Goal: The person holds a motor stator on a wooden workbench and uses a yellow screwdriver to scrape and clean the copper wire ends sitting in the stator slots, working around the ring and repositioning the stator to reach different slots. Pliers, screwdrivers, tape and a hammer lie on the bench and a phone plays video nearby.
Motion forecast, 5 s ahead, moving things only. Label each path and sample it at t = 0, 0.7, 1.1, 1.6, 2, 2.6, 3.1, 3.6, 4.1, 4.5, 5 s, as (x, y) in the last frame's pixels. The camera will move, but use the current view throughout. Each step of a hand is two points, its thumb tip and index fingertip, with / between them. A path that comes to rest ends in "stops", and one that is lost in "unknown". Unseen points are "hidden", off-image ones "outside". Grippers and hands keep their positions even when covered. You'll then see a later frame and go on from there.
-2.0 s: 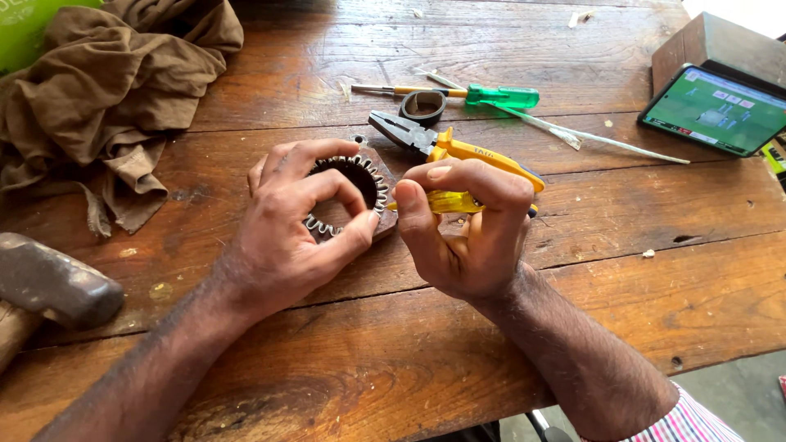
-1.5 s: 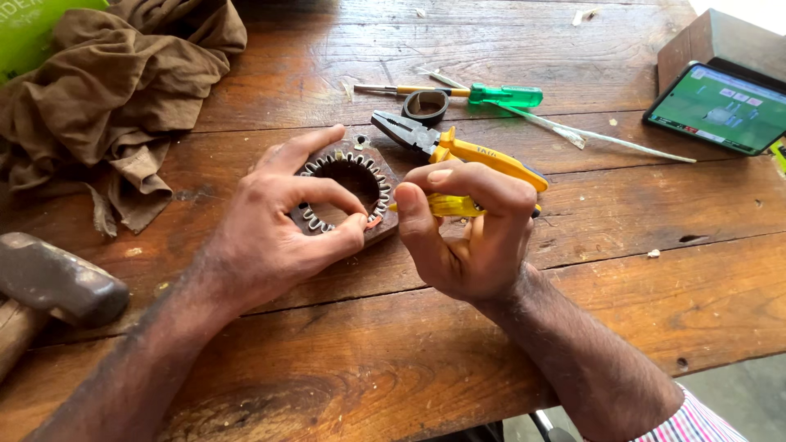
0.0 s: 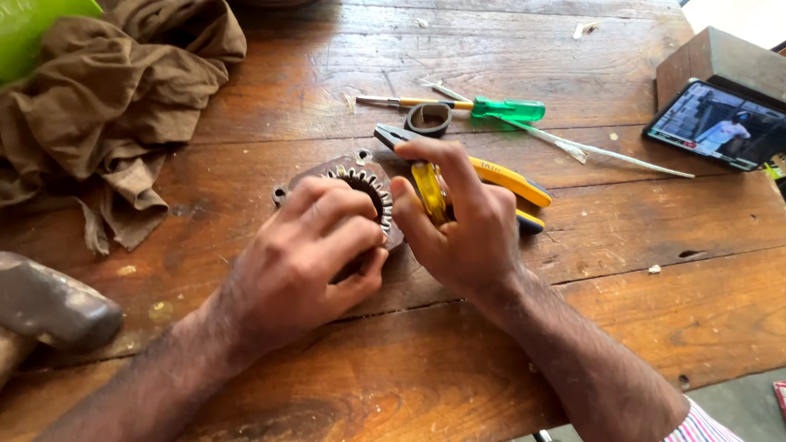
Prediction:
yellow screwdriver: (431, 199) (429, 206) (425, 214) (425, 216) (433, 208) (500, 229) (505, 252) (502, 245) (466, 232) (489, 248) (458, 247)
left hand: (377, 259)/(372, 242) (363, 277)/(371, 239) (378, 267)/(371, 242) (376, 271)/(370, 251) (376, 270)/(363, 255) (388, 263)/(357, 264) (392, 278)/(373, 209) (389, 266)/(362, 193) (389, 267)/(363, 194) stops
right hand: (396, 184)/(407, 148) (394, 190)/(407, 154) (389, 194)/(403, 160) (389, 199)/(402, 164) (398, 189)/(409, 156) (475, 205)/(493, 168) (454, 229)/(526, 206) (450, 204)/(488, 204) (423, 228)/(482, 212) (416, 229)/(432, 223) (405, 255)/(469, 221)

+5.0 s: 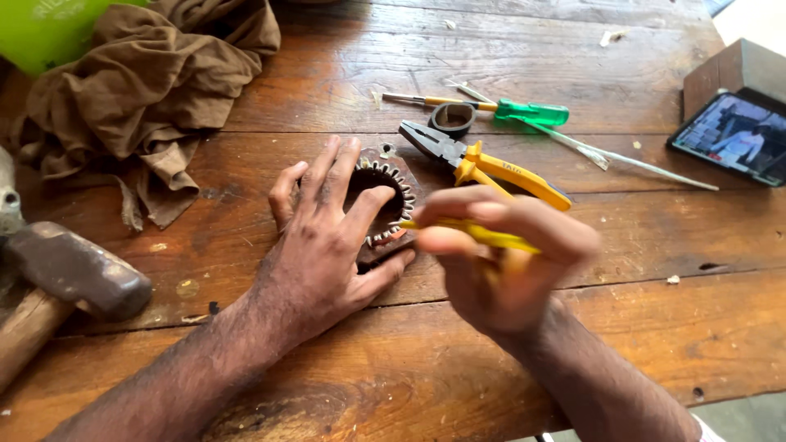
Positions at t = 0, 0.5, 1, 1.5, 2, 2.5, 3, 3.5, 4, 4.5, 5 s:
yellow screwdriver: (481, 233) (490, 228) (472, 215) (470, 218) (493, 267) (522, 234) (516, 232) (507, 234) (502, 227) (500, 224) (499, 221)
left hand: (407, 257)/(387, 190) (407, 256)/(388, 190) (406, 257)/(389, 194) (412, 260)/(388, 197) (402, 238)/(388, 196) (421, 265)/(404, 234) (404, 258)/(401, 233) (402, 255)/(387, 239) (392, 253)/(386, 239) (404, 256)/(384, 243) (403, 256)/(391, 238)
right hand: (429, 239)/(493, 209) (454, 209)/(508, 192) (429, 212)/(462, 197) (435, 205)/(466, 193) (456, 232)/(524, 232) (490, 204)/(557, 205) (481, 205)/(546, 201) (471, 211)/(535, 203) (468, 201)/(525, 190) stops

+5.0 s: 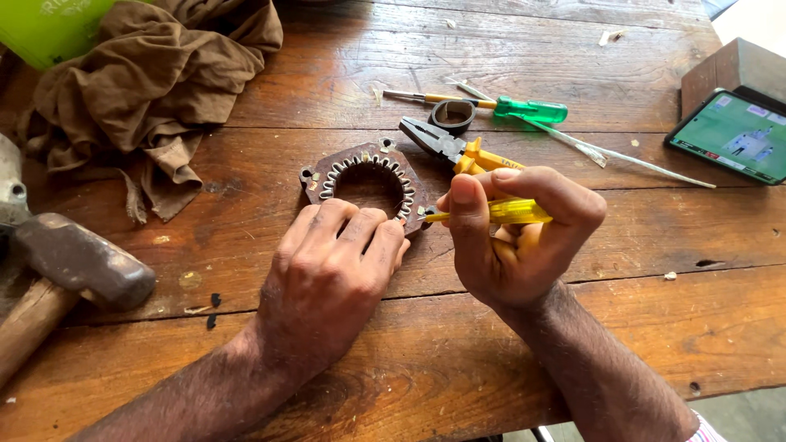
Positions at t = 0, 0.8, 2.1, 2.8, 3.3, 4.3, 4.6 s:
yellow screwdriver: (497, 212) (490, 220) (487, 221) (490, 214) (519, 216) (471, 202) (477, 211)
left hand: (403, 248)/(391, 230) (408, 246)/(391, 226) (404, 236)/(387, 220) (400, 240)/(360, 163) (403, 255)/(359, 146) stops
right hand: (462, 191)/(519, 181) (454, 194)/(477, 201) (447, 198)/(472, 203) (442, 198)/(491, 180) (476, 191)/(531, 186) (463, 179)/(510, 173) (445, 175)/(496, 182)

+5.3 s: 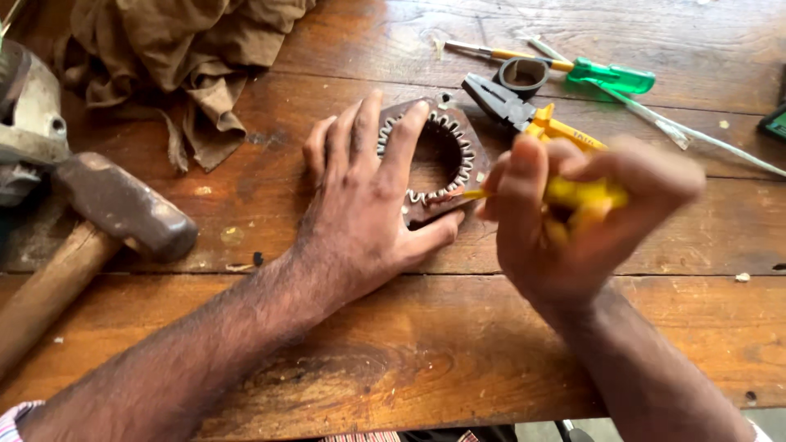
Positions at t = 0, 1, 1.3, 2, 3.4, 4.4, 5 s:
yellow screwdriver: (559, 193) (548, 189) (558, 184) (588, 248) (593, 200) (546, 190) (624, 210)
right hand: (530, 156)/(580, 162) (523, 171)/(577, 176) (519, 161)/(567, 158) (541, 182)/(582, 181) (554, 175)/(581, 168) (520, 181)/(550, 165) (556, 171)/(613, 164)

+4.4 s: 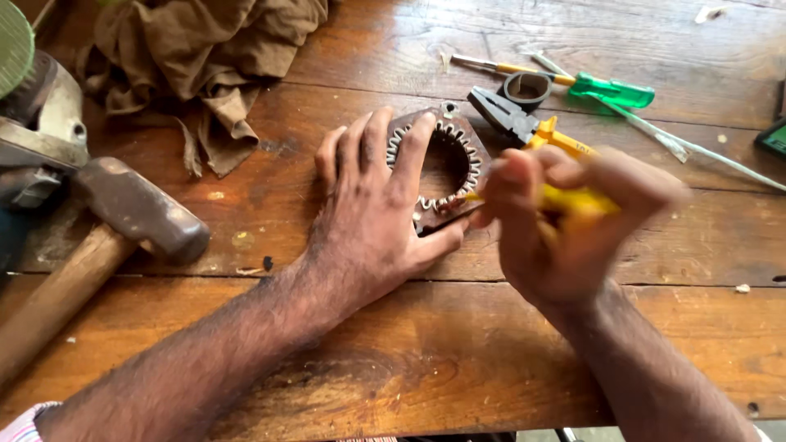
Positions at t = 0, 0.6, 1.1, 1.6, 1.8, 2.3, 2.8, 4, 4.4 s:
yellow screwdriver: (553, 199) (627, 220) (628, 210) (637, 205) (612, 185) (593, 185) (593, 187) (569, 186) (562, 198)
right hand: (528, 190)/(556, 176) (561, 182)/(616, 175) (578, 157)/(630, 173) (577, 153)/(610, 151) (553, 150)/(599, 151) (542, 152)/(587, 155) (541, 164)/(579, 162) (555, 152)/(597, 156) (531, 160)/(574, 156)

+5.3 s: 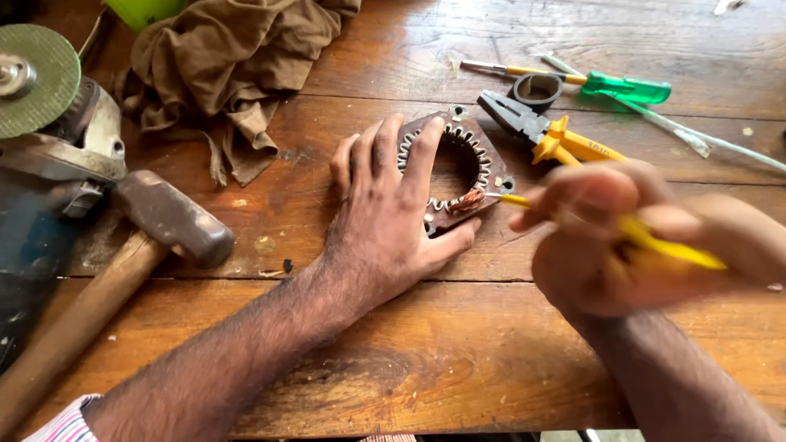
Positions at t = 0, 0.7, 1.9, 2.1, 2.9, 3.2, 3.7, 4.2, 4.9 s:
metal motor stator: (443, 167) (443, 166) (441, 163) (442, 164) (442, 161) (443, 161) (446, 164) (461, 169) (489, 106)
yellow screwdriver: (626, 228) (592, 218) (551, 220) (530, 222) (575, 223) (614, 209) (603, 197) (730, 159) (693, 152)
left hand: (471, 229)/(435, 116) (471, 229)/(435, 118) (473, 226)/(433, 113) (474, 225)/(432, 111) (469, 225)/(432, 114) (472, 226)/(432, 115) (486, 210)/(475, 194) (485, 206)/(488, 200) (476, 171)/(450, 93)
right hand: (558, 190)/(593, 187) (580, 223)/(567, 213) (511, 179)/(516, 213) (492, 204)/(540, 192) (539, 172)/(547, 206) (580, 153)/(625, 163) (573, 164)/(643, 169) (721, 106)/outside (685, 102)/(733, 117)

